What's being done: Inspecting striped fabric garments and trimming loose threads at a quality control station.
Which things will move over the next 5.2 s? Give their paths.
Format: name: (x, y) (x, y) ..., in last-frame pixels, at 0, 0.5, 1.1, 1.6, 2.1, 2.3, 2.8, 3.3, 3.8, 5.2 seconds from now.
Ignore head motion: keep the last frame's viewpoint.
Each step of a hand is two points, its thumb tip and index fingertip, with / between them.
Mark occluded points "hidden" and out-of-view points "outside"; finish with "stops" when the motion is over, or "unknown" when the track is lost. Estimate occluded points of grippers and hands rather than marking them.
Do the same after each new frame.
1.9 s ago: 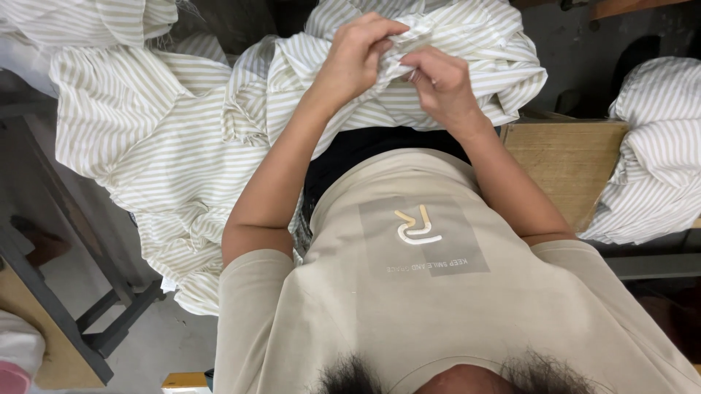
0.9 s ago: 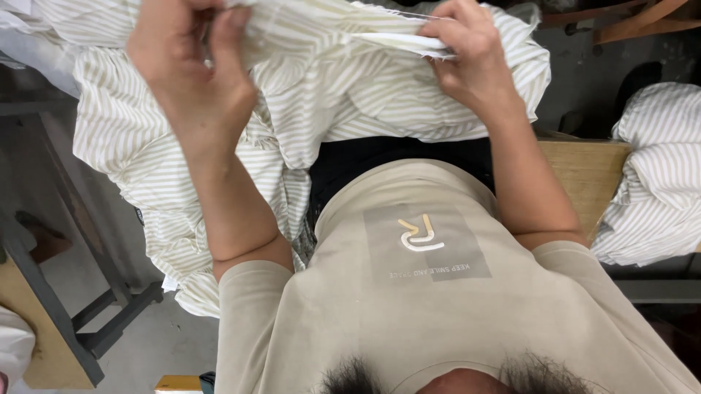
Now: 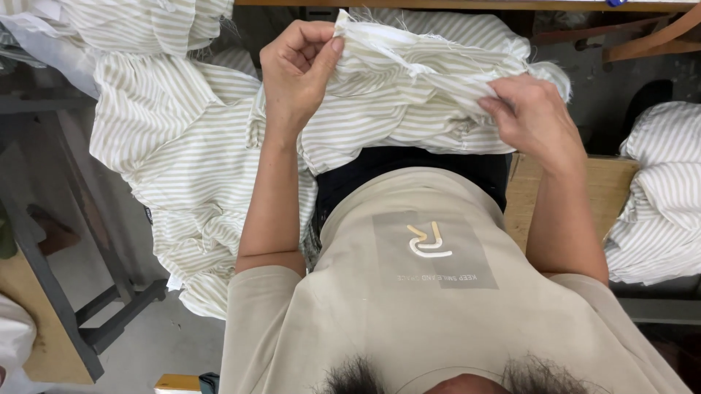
beige and white striped garment: (411, 93) (401, 90) (420, 84) (437, 88) (430, 87) (433, 90) (432, 90) (444, 92) (452, 98) (430, 77)
left hand: (341, 39)/(339, 36) (307, 33)/(298, 32) (336, 15)/(330, 8) (293, 10)/(287, 3) (327, 15)/(322, 10) (350, 14)/(344, 10) (352, 20)/(349, 15) (393, 45)/(389, 42) (433, 79)/(434, 86) outside
right hand: (483, 102)/(504, 108) (454, 73)/(462, 82) (508, 88)/(521, 94) (514, 88)/(541, 107) (535, 86)/(565, 118) (541, 88)/(569, 123) (539, 89)/(569, 122) (549, 109)/(586, 125) (443, 71)/(444, 70) outside/(518, 4)

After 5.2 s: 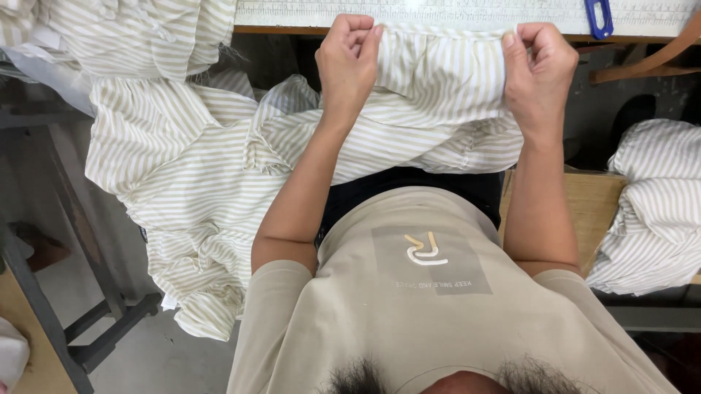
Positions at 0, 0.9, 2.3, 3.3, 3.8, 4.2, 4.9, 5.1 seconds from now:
beige and white striped garment: (427, 109) (430, 97) (464, 117) (453, 136) (457, 131) (452, 136) (452, 138) (461, 134)
blue thread snips: (598, 15) (598, 15) hidden (473, 75) (498, 72) (475, 74) (474, 80) (511, 59)
left hand: (380, 30)/(375, 28) (389, 16)/(383, 24) (473, 34)/(460, 34) (477, 86)/(478, 85) (474, 78)/(475, 77) (470, 90)/(472, 91) (471, 93)/(472, 94) (466, 94)/(466, 94)
right hand: (510, 33)/(511, 43) (513, 28)/(514, 38) (614, 9)/outside (482, 93)/(480, 107) (510, 92)/(496, 103) (490, 93)/(479, 106) (490, 94)/(480, 114) (523, 68)/(512, 92)

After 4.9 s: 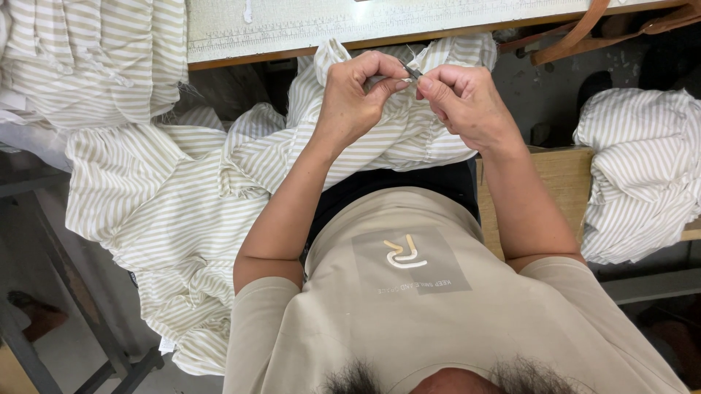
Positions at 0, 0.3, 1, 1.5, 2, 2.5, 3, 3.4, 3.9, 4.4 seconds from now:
beige and white striped garment: (396, 126) (403, 120) (362, 123) (347, 136) (359, 143) (370, 145) (334, 158) (331, 157) (322, 164) (318, 150)
blue thread snips: (414, 73) (447, 52) (525, 3) stops
left hand: (405, 82)/(405, 82) (400, 84)/(399, 83) (367, 166)/(370, 156) (234, 116)/(233, 109) (278, 201)/(273, 197) (297, 129)/(287, 123) (228, 185)/(245, 187) (256, 177)/(247, 176) (237, 117)/(241, 125) (79, 95)/(43, 90)
right hand: (420, 80)/(420, 101) (451, 54)/(446, 77) (352, 110)/(348, 99) (351, 108)/(358, 86) (418, 122)/(414, 120) (347, 151)/(314, 118) (286, 119)/(280, 116) (275, 116)/(284, 118) (298, 135)/(308, 127) (436, 180)/(449, 150)

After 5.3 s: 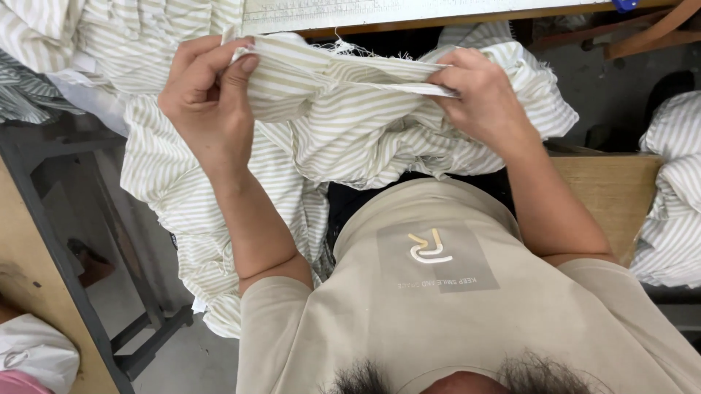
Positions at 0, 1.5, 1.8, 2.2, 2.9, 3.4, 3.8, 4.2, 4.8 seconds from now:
beige and white striped garment: (383, 120) (409, 107) (415, 106) (414, 102) (423, 103) (430, 105) (425, 109) (419, 112) (423, 97)
left hand: (252, 50)/(249, 44) (319, 44)/(310, 28) (328, 42)/(319, 29) (328, 35)/(316, 23) (312, 25)/(292, 27) (347, 28)/(330, 28) (393, 43)/(385, 42) (397, 48)/(393, 47) (369, 66)/(371, 60)
right hand: (421, 96)/(427, 87) (526, 79)/(538, 95) (528, 74)/(538, 91) (528, 72)/(538, 88) (537, 77)/(542, 94) (517, 82)/(551, 71) (413, 76)/(427, 20) (399, 54)/(398, 40) outside/(494, 14)

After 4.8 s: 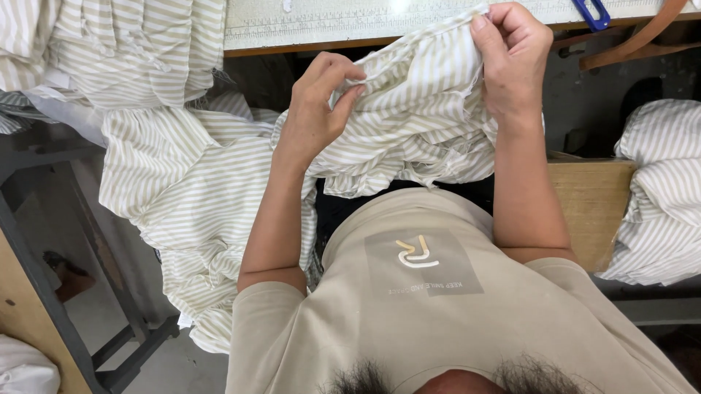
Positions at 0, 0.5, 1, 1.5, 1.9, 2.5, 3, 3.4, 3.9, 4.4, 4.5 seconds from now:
beige and white striped garment: (411, 115) (409, 102) (416, 88) (420, 79) (424, 76) (421, 84) (416, 91) (433, 100) (443, 93) (438, 88) (436, 104)
blue thread snips: (590, 12) (590, 12) (590, 12) (590, 12) (590, 12) (590, 12) (590, 12) (590, 12) outside (512, 54) (476, 82)
left hand: (358, 85)/(359, 80) (352, 48)/(348, 37) (364, 17)/(359, 23) (369, 12)/(362, 17) (372, 13)/(364, 18) (370, 13)/(363, 19) (367, 18)/(361, 27) (438, 16)/outside (454, 10)/(455, 15) outside (445, 6)/(450, 3)
right hand: (474, 16)/(478, 36) (482, 23)/(481, 36) (494, 8)/(496, 22) (497, 11)/(501, 19) (498, 17)/(501, 24) (498, 14)/(500, 22) (498, 15)/(498, 25) (490, 12)/(490, 19) outside (529, 33)/(516, 46) (485, 58)/(473, 65)

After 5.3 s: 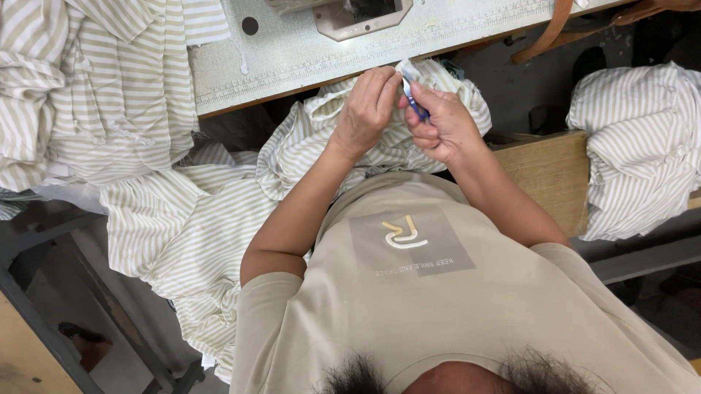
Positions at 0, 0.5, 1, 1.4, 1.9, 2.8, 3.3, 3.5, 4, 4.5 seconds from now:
beige and white striped garment: (378, 131) (373, 132) (376, 137) (371, 129) (374, 110) (325, 132) (326, 92) (330, 93) (330, 89) (332, 81)
blue thread snips: (413, 98) (409, 108) (410, 106) (435, 119) outside outside stops
left hand: (404, 85)/(399, 73) (373, 72)/(375, 68) (383, 86)/(383, 79) (354, 62)/(354, 56) (348, 74)/(347, 68) (238, 85)/(239, 84) outside unknown
right hand: (412, 83)/(403, 103) (400, 87)/(389, 107) (398, 83)/(395, 103) (417, 86)/(412, 101) outside (286, 71)/(289, 74) outside/(356, 6) outside/(364, 6) outside outside

